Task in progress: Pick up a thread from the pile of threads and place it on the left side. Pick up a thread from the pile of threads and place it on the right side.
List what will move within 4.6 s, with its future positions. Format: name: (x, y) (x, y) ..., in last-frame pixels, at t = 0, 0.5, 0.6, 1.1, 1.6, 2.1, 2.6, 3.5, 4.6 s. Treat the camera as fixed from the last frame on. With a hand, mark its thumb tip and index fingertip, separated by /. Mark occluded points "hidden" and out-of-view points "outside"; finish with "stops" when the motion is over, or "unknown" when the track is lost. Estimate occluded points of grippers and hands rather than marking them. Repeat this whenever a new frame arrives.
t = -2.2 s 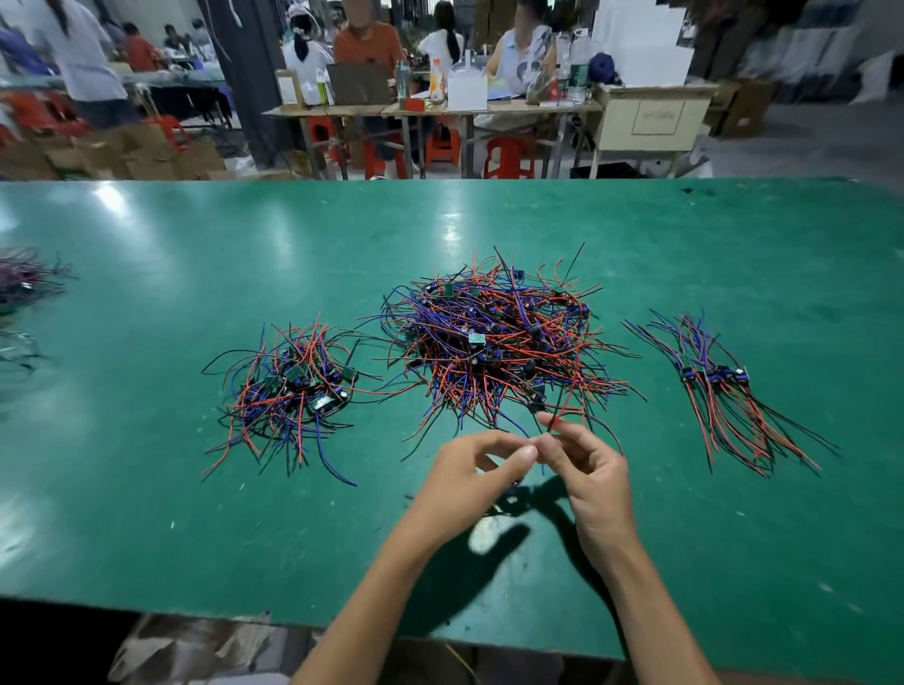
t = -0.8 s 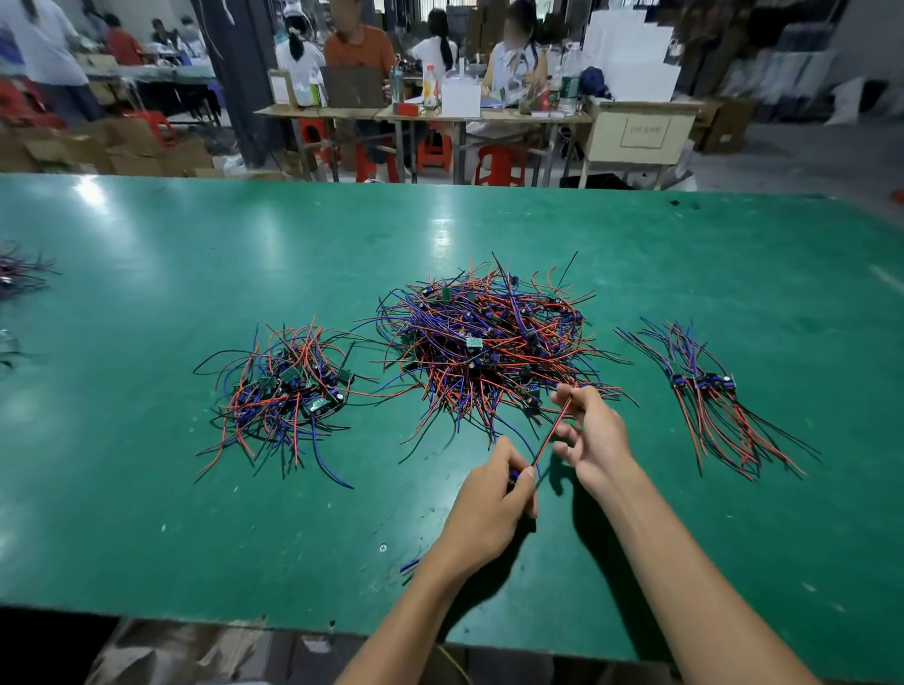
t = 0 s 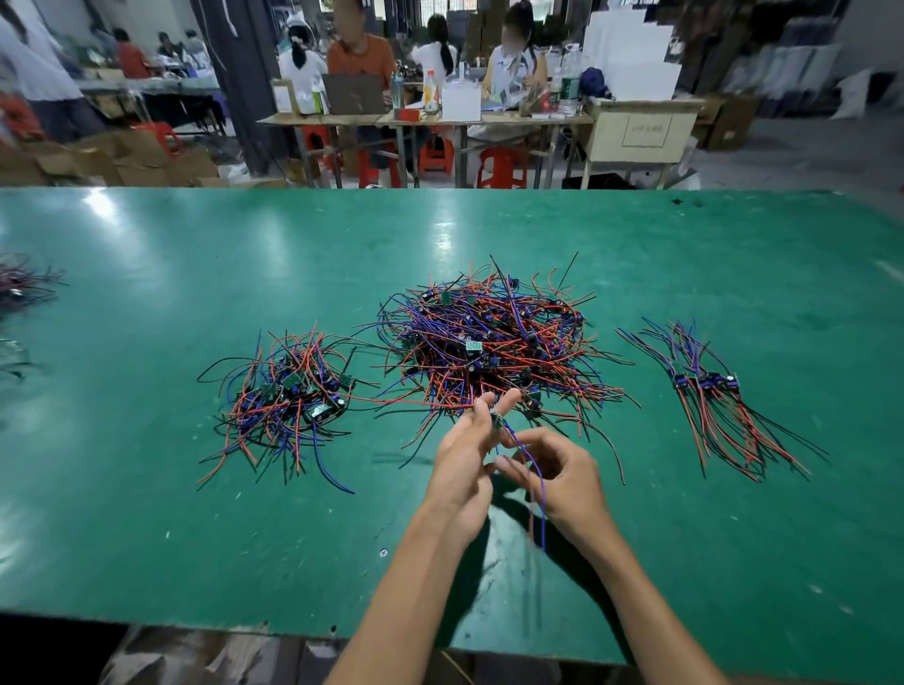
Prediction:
small circuit board with red, blue and black wires: (496, 419) (525, 441) (530, 441) (553, 436) (530, 463) (518, 468) (529, 472) (541, 492) (562, 461)
left hand: (485, 397)/(499, 397) (516, 428)/(535, 426) (518, 430)/(533, 429) (442, 451)/(442, 448) (535, 440)/(548, 439) (526, 448)/(541, 453) (528, 454)/(542, 457) (547, 484)/(552, 496) (534, 473)/(537, 452)
right hand: (494, 462)/(503, 445) (546, 425)/(541, 435) (551, 422)/(546, 435) (569, 418)/(569, 429) (538, 432)/(537, 442) (530, 439)/(517, 438) (532, 438)/(517, 438) (600, 421)/(586, 419) (593, 417)/(579, 419)

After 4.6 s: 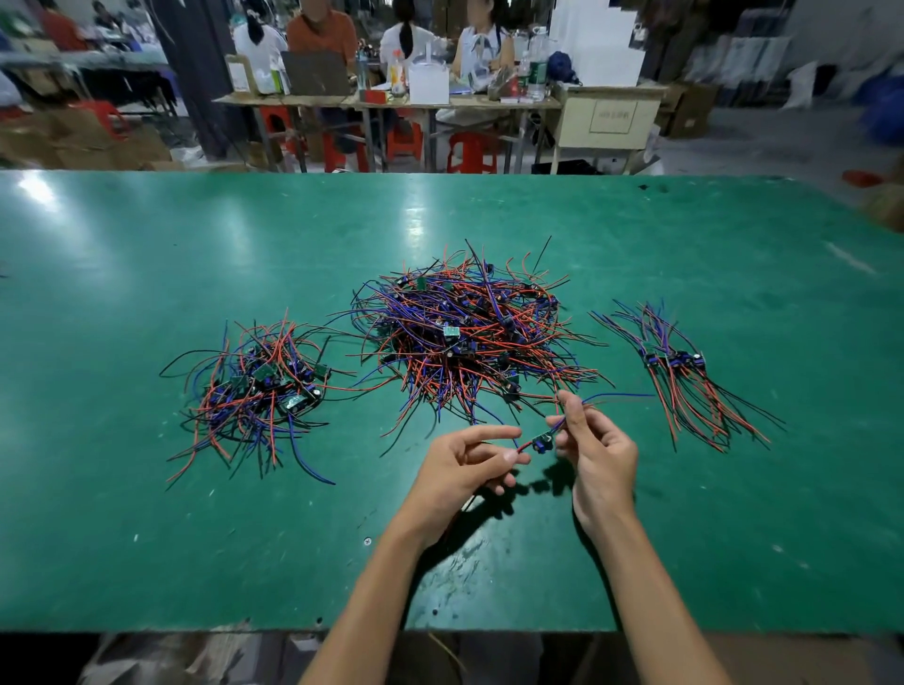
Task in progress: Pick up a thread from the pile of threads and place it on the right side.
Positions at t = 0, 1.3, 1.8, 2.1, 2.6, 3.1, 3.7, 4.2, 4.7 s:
small circuit board with red, blue and black wires: (542, 442) hidden (652, 359) stops
small circuit board with red, blue and black wires: (510, 391) (510, 391) (507, 405) (492, 446) (448, 413) (268, 386) hidden hidden hidden
small circuit board with red, blue and black wires: hidden hidden hidden hidden hidden hidden (457, 353) (465, 375) (497, 399)
left hand: (515, 455)/(518, 434) (464, 436)/(470, 414) (466, 432)/(480, 421) (483, 429)/(490, 431) (440, 398)/(449, 400) (285, 363)/(261, 375) (447, 354)/(441, 358) (462, 372)/(458, 374) (486, 412)/(492, 413)
right hand: (572, 397)/(558, 400) (620, 320)/(634, 308) (498, 415)/(503, 403) (486, 461)/(498, 414) (485, 452)/(495, 436) (494, 448)/(495, 442) (500, 443)/(498, 442) (502, 440)/(498, 441) (529, 400)/(507, 402)

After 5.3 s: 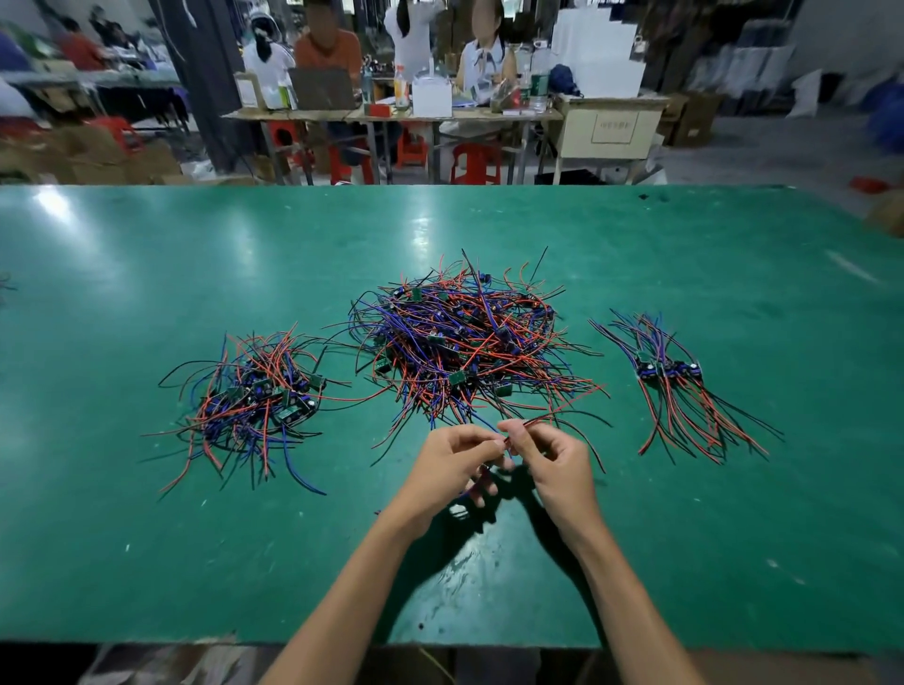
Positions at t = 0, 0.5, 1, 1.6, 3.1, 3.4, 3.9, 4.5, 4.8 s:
small circuit board with red, blue and black wires: (493, 458) (492, 460) (488, 468) (484, 473) (507, 429) (526, 429) (530, 441) (504, 463) (504, 468)
left hand: (500, 444)/(506, 448) (498, 444)/(499, 455) (511, 457)/(510, 467) (511, 461)/(509, 473) (499, 418)/(495, 423) (486, 425)/(489, 429) (387, 399)/(368, 392) (507, 443)/(510, 452) (505, 446)/(511, 452)
right hand: (509, 422)/(497, 436) (510, 435)/(489, 436) (551, 419)/(531, 423) (588, 409)/(573, 410) (537, 418)/(523, 429) (550, 408)/(537, 426) (542, 412)/(532, 433) (515, 427)/(511, 441) (516, 432)/(501, 439)

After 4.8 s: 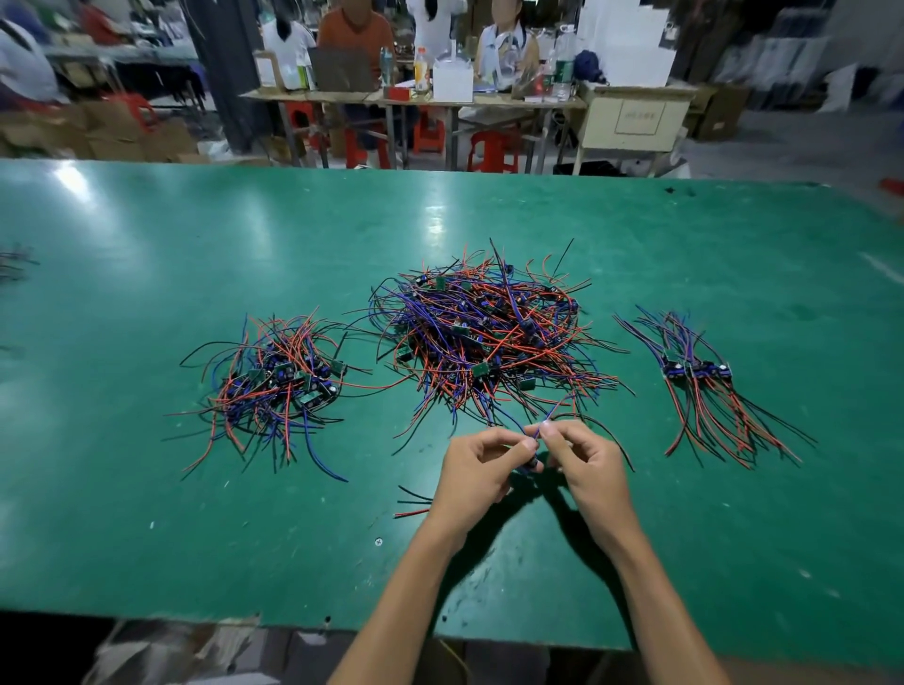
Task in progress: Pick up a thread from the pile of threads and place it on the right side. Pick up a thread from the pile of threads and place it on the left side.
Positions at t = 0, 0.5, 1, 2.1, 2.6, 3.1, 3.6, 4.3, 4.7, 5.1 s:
small circuit board with red, blue and black wires: (530, 463) (529, 474) (532, 483) (529, 443) (533, 443) (654, 363) (667, 372) stops
small circuit board with red, blue and black wires: (525, 383) (525, 383) (525, 383) (525, 383) (525, 383) (525, 383) (526, 383) (514, 447) (521, 439) (537, 398)
left hand: (532, 441)/(537, 448) (538, 455)/(542, 467) (548, 472)/(546, 485) (516, 465)/(512, 453) (515, 439)/(518, 451) (467, 420)/(488, 435) (471, 420)/(490, 438) (505, 439)/(510, 437) (501, 438)/(502, 436) (524, 388)/(539, 401)
right hand: (543, 427)/(527, 434) (546, 429)/(526, 432) (597, 408)/(577, 400) (573, 413)/(561, 396) (554, 423)/(546, 406) (639, 329)/(633, 337) (530, 382)/(530, 371) (509, 457)/(517, 438) (531, 454)/(535, 433) (538, 440)/(546, 421)

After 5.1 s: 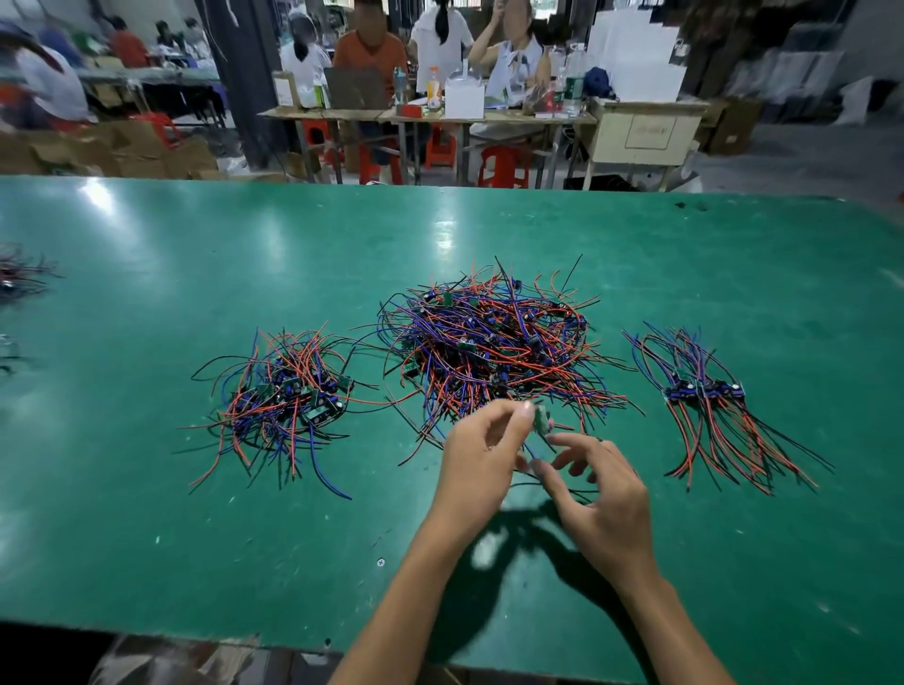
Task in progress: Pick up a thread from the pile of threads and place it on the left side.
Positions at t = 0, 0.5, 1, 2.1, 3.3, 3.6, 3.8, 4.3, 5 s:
small circuit board with red, blue and black wires: (541, 419) (310, 346) hidden hidden hidden hidden hidden hidden hidden
small circuit board with red, blue and black wires: (487, 388) (487, 388) (487, 388) (510, 486) (531, 484) (527, 478) (519, 475) (517, 469) (498, 422)
left hand: (528, 408)/(544, 421) (304, 332)/(320, 356) (452, 425)/(451, 416) (524, 485)/(520, 489) (540, 461)/(559, 472) (543, 464)/(549, 483) (535, 462)/(535, 483) (535, 465)/(540, 476) (500, 412)/(518, 409)
right hand: (543, 461)/(551, 442) (513, 486)/(519, 477) (525, 482)/(526, 485) (526, 469)/(532, 447) (555, 448)/(544, 446) (548, 454)/(537, 455) (538, 458)/(522, 458) (562, 424)/(541, 418) (505, 459)/(511, 451)

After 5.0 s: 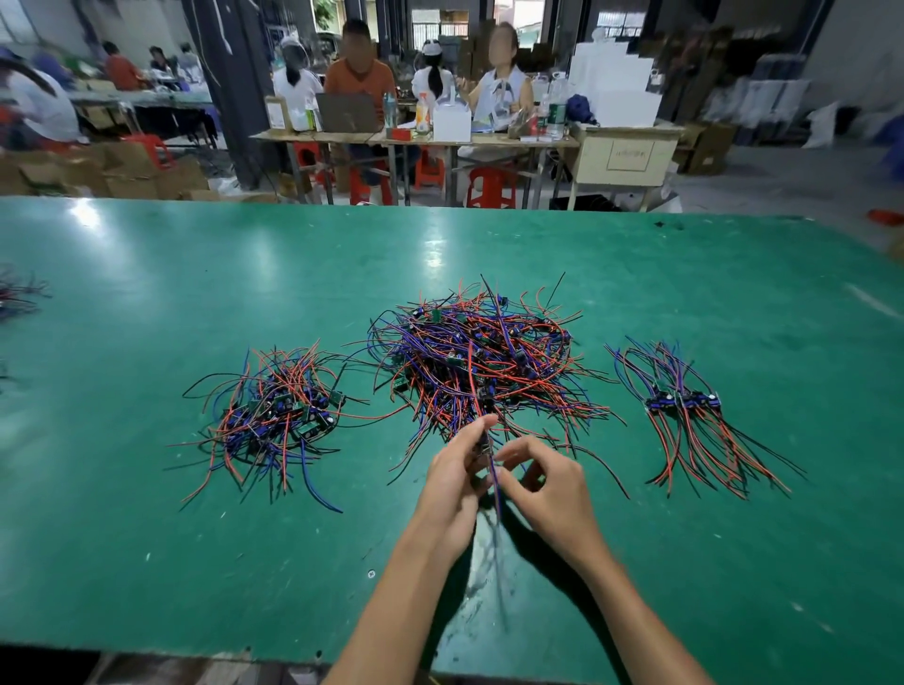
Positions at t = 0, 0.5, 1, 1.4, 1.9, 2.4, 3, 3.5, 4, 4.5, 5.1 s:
small circuit board with red, blue and black wires: (484, 434) (524, 446) (530, 447) (529, 461) (528, 482) (526, 489) (519, 516) (533, 480) (548, 459) (537, 454) (555, 449)
left hand: (486, 423)/(504, 421) (516, 437)/(512, 442) (467, 433)/(463, 440) (418, 451)/(376, 450) (525, 459)/(534, 463) (535, 474)/(546, 496) (525, 500)/(540, 521) (538, 463)/(549, 482) (481, 463)/(479, 474) (447, 481)/(446, 467) (443, 464)/(438, 460)
right hand: (491, 470)/(498, 461) (541, 438)/(536, 443) (552, 436)/(540, 443) (544, 443)/(542, 448) (527, 455)/(523, 462) (532, 451)/(514, 460) (578, 440)/(560, 440) (543, 437)/(519, 454) (569, 431)/(547, 440) (561, 438)/(546, 430) (570, 413)/(557, 411)

